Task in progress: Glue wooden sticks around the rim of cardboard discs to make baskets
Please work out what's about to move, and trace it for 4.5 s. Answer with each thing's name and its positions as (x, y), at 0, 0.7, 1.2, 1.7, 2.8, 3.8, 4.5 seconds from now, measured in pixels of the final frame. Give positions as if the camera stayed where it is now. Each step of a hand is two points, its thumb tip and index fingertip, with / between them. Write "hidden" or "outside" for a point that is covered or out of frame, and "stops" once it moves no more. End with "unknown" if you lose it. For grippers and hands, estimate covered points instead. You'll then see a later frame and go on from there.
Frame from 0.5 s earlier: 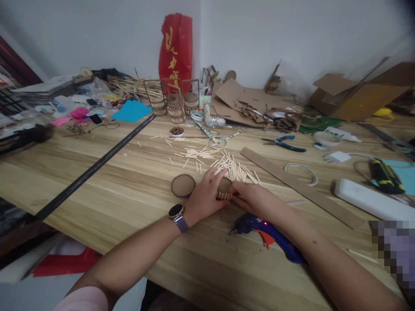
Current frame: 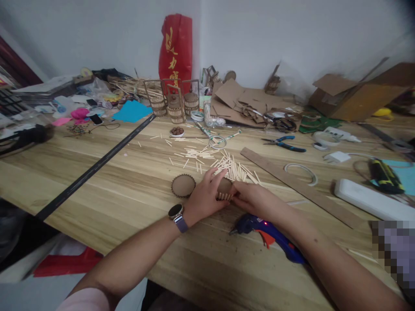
blue hot glue gun: (265, 228) (266, 226) (280, 218) (296, 207) (269, 209) stops
right hand: (234, 198)/(233, 200) (274, 235)/(276, 234) unknown

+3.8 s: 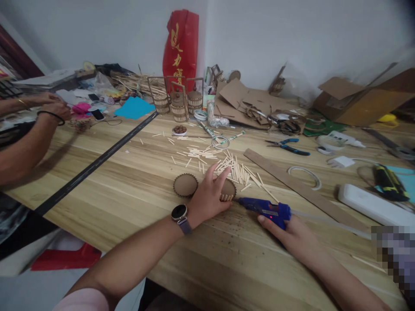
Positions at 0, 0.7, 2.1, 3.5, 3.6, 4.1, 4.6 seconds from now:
blue hot glue gun: (271, 212) (270, 212) (268, 235) stops
right hand: (257, 215)/(251, 209) (257, 215)/(250, 210) (267, 206)/(278, 217) (243, 196)/(242, 200) (241, 198)/(239, 202) stops

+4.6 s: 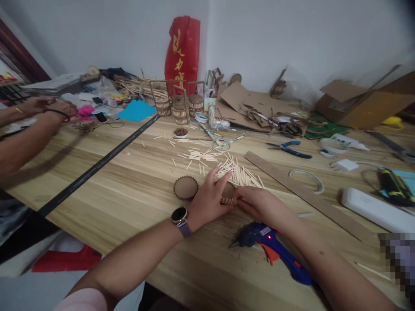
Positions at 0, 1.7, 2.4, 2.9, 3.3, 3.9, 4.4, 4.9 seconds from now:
blue hot glue gun: (269, 240) (269, 239) (278, 224) (284, 213) (273, 217) (271, 216) stops
right hand: (240, 200)/(238, 205) (289, 265)/(281, 256) unknown

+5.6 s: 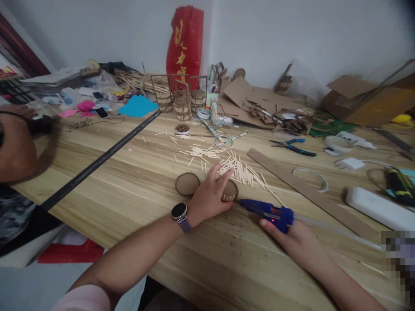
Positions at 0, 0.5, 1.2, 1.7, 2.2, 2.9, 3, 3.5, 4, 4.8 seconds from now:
blue hot glue gun: (272, 213) (272, 213) (272, 213) (284, 233) (278, 233) (271, 234) stops
short wooden stick: hidden hidden hidden hidden hidden hidden (254, 188) (252, 182) (252, 188) (236, 200)
right hand: (260, 218)/(253, 213) (260, 218)/(253, 212) (260, 218)/(255, 214) (278, 228)/(276, 245) unknown

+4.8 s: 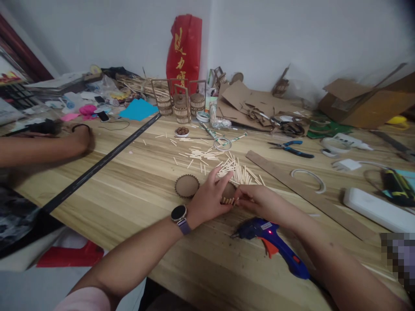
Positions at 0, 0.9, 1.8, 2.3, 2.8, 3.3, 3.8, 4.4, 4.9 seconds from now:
blue hot glue gun: (269, 236) (269, 236) (269, 236) (269, 232) (297, 215) (287, 216) (285, 214) (288, 201) (280, 214)
right hand: (240, 201)/(238, 204) (238, 198)/(238, 204) (241, 197)/(235, 188) (278, 252)/(273, 242) (287, 234)/(287, 227) (271, 221)/(272, 230) (268, 218)/(271, 230) (274, 203)/(266, 207) (265, 217)/(265, 225)

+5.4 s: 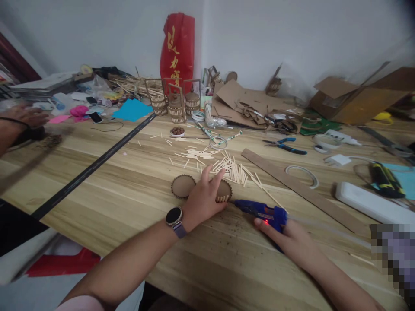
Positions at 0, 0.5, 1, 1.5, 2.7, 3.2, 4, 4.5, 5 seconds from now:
blue hot glue gun: (267, 215) (265, 214) (264, 213) (264, 214) (281, 215) (265, 231) stops
short wooden stick: hidden hidden hidden hidden hidden hidden (242, 180) (256, 177) (233, 199)
right hand: (254, 218)/(248, 215) (253, 218)/(250, 219) (253, 218)/(248, 218) (252, 217)/(246, 214) (269, 215)/(266, 230) (262, 230)/(276, 245) (245, 176)/(240, 181) (253, 176)/(250, 168) (238, 195)/(227, 189)

